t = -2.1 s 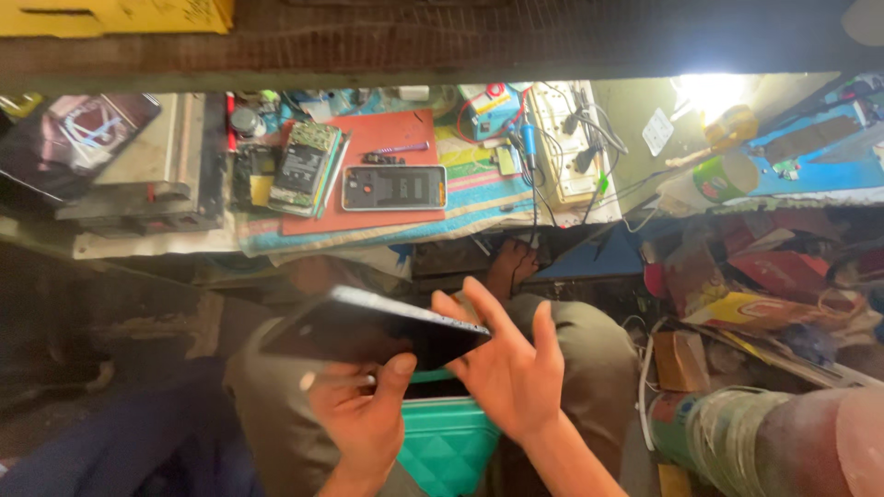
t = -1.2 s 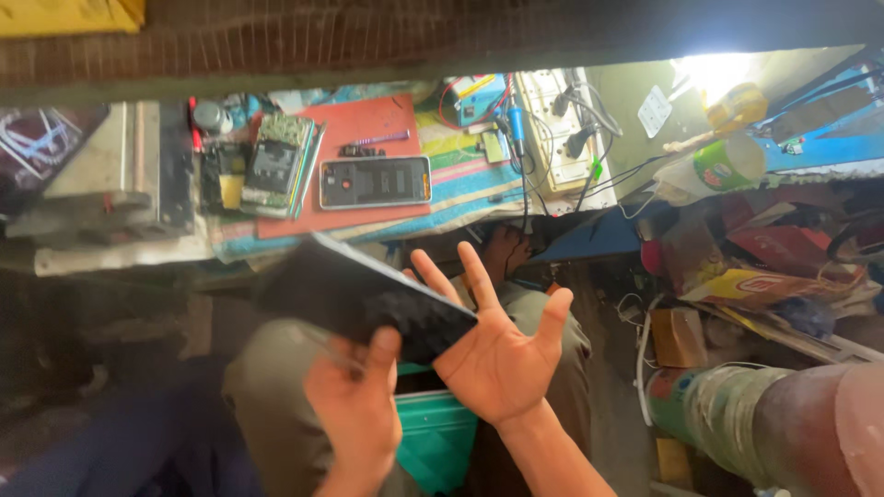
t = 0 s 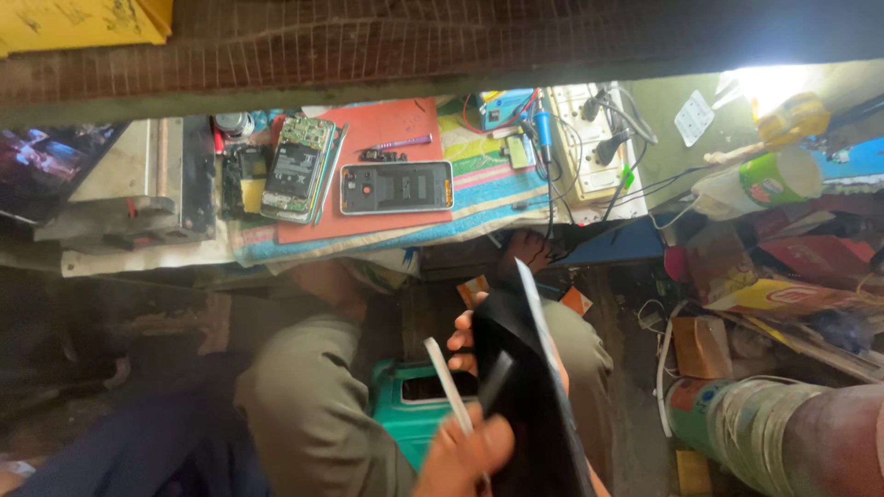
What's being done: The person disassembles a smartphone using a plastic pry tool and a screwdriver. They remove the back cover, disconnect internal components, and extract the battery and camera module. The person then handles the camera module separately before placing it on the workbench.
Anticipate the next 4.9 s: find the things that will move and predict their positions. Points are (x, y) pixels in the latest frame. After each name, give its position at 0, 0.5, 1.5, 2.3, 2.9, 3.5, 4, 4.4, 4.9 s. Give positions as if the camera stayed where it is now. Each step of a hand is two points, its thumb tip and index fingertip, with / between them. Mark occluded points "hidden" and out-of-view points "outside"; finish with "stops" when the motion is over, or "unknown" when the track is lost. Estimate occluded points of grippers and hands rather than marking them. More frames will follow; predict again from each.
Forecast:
black smartphone: (525, 387) (545, 403) (558, 311) (587, 398) (491, 413) (501, 438) (504, 442) (489, 443) (493, 441)
thin silver-white pry tool: (453, 396) (470, 438) (335, 377) (496, 397) (435, 400) (408, 356) hidden hidden hidden
left hand: (496, 414)/(506, 398) (504, 409)/(520, 400) (357, 379)/(403, 365) (536, 407)/(533, 383) (472, 407)/(473, 370) (435, 361)/(447, 349) (441, 392)/(448, 385) (433, 427)/(458, 426) (434, 426)/(462, 415)
right hand: (523, 311)/(482, 294) (541, 312)/(486, 287) (610, 301)/(524, 274) (658, 407)/(539, 334) (496, 427)/(484, 389) (511, 418)/(493, 434) (497, 433)/(479, 433) (464, 431)/(474, 426) (461, 429)/(473, 423)

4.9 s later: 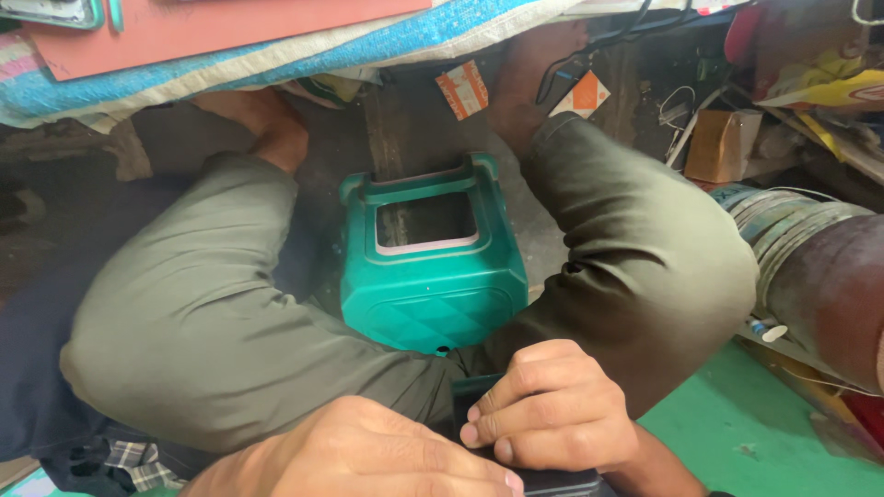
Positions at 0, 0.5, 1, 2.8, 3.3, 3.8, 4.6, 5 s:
black smartphone: (541, 482) (546, 475) (543, 471) (495, 466) (494, 465) (478, 460) stops
left hand: outside/(498, 487) outside/(482, 473) (455, 486)/(490, 468) (457, 418)/(480, 422) (421, 468)/(445, 464) (429, 374)/(411, 375) (419, 466)/(434, 458) (412, 488)/(440, 469)
right hand: (486, 448)/(506, 439) (475, 435)/(496, 428) (475, 433)/(495, 424) (474, 442)/(480, 425) (476, 440)/(484, 422) (465, 436)/(471, 418) (468, 442)/(476, 423) (470, 443)/(477, 421)

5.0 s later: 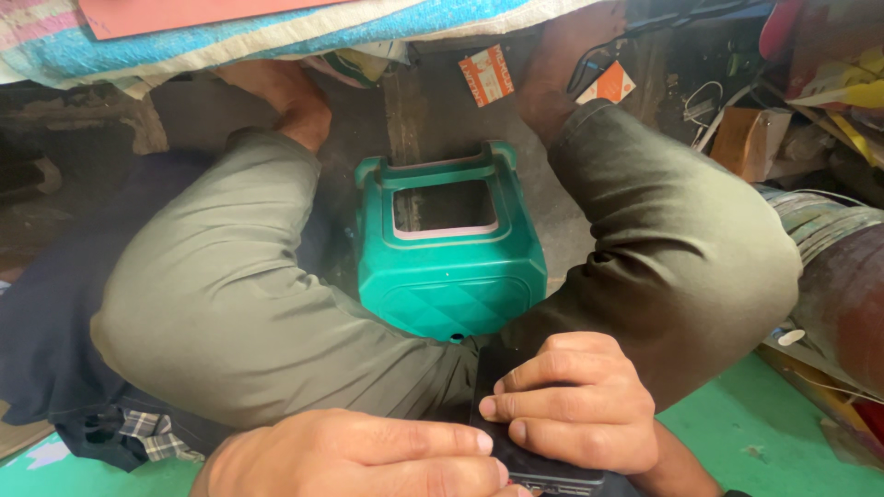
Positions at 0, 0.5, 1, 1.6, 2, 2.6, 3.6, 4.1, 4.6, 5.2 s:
black smartphone: (519, 458) (522, 461) (543, 470) (543, 470) (558, 477) (573, 475) (569, 464) (560, 458) (538, 449) (549, 450)
left hand: (449, 480)/(478, 463) (502, 474)/(523, 471) (500, 474)/(528, 461) outside/(466, 495) outside (453, 492)/(488, 475) (508, 481)/(557, 474) (488, 451)/(531, 446) (433, 464)/(480, 461) (439, 491)/(451, 465)
right hand: (510, 438)/(520, 416) (504, 439)/(513, 416) (508, 441)/(519, 418) (514, 446)/(527, 424) (524, 447)/(539, 426) (532, 452)/(540, 424) (525, 443)/(534, 414) (513, 438)/(525, 407) (494, 422)/(510, 396) (487, 437)/(503, 392)

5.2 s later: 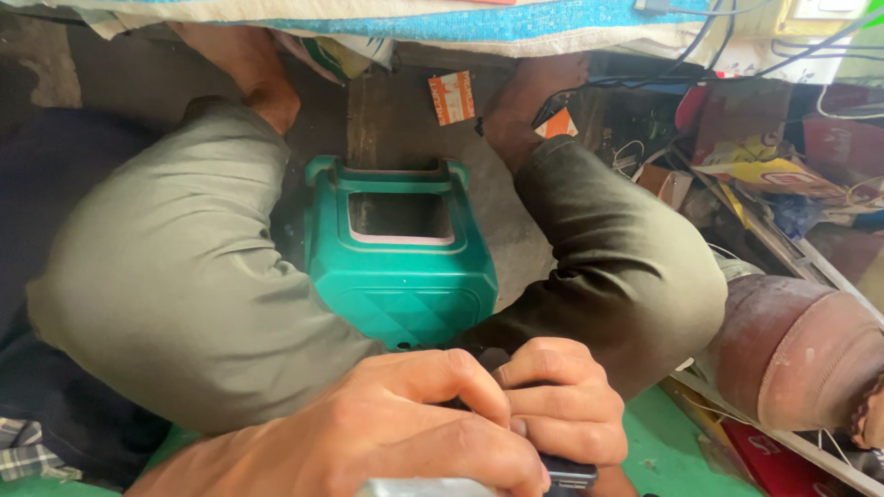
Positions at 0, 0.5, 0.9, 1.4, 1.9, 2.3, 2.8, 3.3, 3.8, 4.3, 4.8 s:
black smartphone: (564, 471) (562, 470) (569, 463) (570, 453) (558, 449) (528, 447) (525, 446) (522, 445) (501, 436) (504, 427) (509, 427)
thin silver-white pry tool: (425, 489) (426, 486) (484, 488) hidden hidden hidden hidden hidden hidden hidden hidden
left hand: outside/(509, 488) (486, 494)/(504, 463) (490, 491)/(497, 466) (490, 496)/(510, 476) (487, 475)/(506, 470) (460, 485)/(506, 472) (471, 481)/(489, 467) (448, 474)/(493, 466) (436, 491)/(484, 481) (465, 487)/(491, 480) (483, 473)/(518, 470)
right hand: (500, 459)/(515, 413) (502, 455)/(512, 412) (526, 465)/(519, 417) (530, 459)/(521, 415) (530, 460)/(516, 410) (501, 443)/(501, 401) (474, 426)/(495, 397) (473, 424)/(496, 397) (490, 435)/(503, 399) (488, 414)/(511, 396) (497, 416)/(520, 397)

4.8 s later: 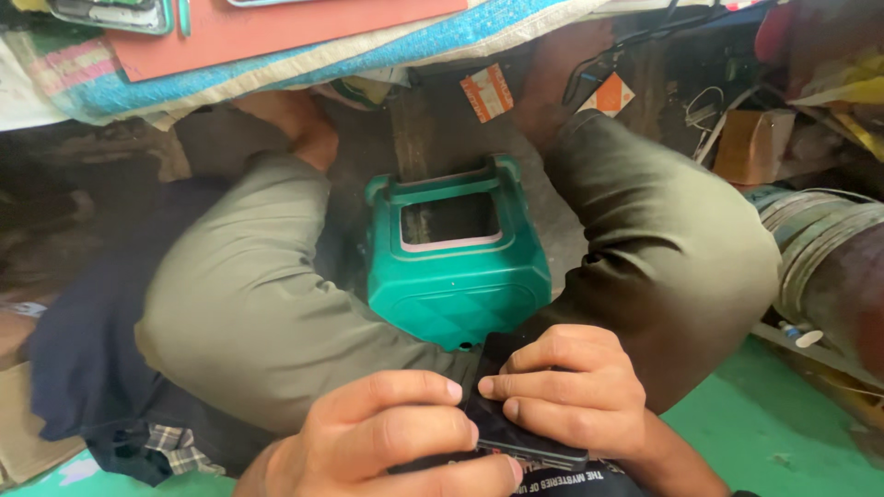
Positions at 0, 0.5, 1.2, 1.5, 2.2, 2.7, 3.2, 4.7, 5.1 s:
black smartphone: (508, 425) (513, 424) (496, 381) (498, 428) (515, 435) (519, 435) (523, 434) (510, 435) (508, 434)
left hand: (467, 470)/(495, 468) (496, 475)/(539, 475) (517, 489)/(575, 472) outside/(493, 495) outside/(514, 490) outside/(518, 493) (501, 490)/(514, 489) outside outside
right hand: (500, 414)/(514, 395) (509, 423)/(509, 391) (493, 426)/(491, 393) (497, 435)/(496, 391) (505, 440)/(501, 396) (512, 437)/(502, 395) (515, 441)/(509, 395) (500, 438)/(508, 400) (500, 440)/(511, 400)

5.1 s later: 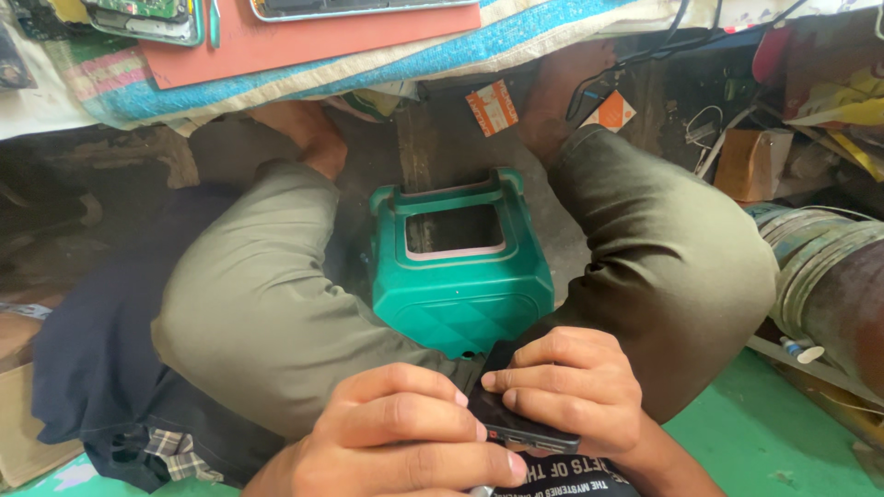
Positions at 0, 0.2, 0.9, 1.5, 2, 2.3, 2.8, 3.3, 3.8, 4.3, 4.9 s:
black smartphone: (508, 417) (511, 417) (515, 420) (518, 420) (525, 420) (533, 434) (545, 456) (584, 472) (599, 472) (604, 460) (598, 459)
thin silver-white pry tool: (481, 491) (491, 482) (496, 487) (501, 493) (514, 494) (499, 493) (470, 490) (501, 487) outside (502, 489) (491, 487)
left hand: (490, 469)/(498, 469) (470, 481)/(481, 480) (487, 483)/(489, 473) (489, 482)/(508, 464) (515, 472)/(526, 462) outside/(491, 492) (533, 467)/(469, 452) (531, 456)/(503, 438) (517, 467)/(499, 461) (518, 457)/(484, 442) (512, 457)/(478, 442)
right hand: (501, 423)/(512, 385) (503, 426)/(514, 386) (506, 429)/(515, 386) (509, 436)/(519, 386) (501, 429)/(515, 381) (503, 437)/(508, 393) (511, 452)/(522, 411) (521, 456)/(541, 419) (552, 482)/(543, 433) (565, 480)/(547, 430) (551, 478)/(542, 430)

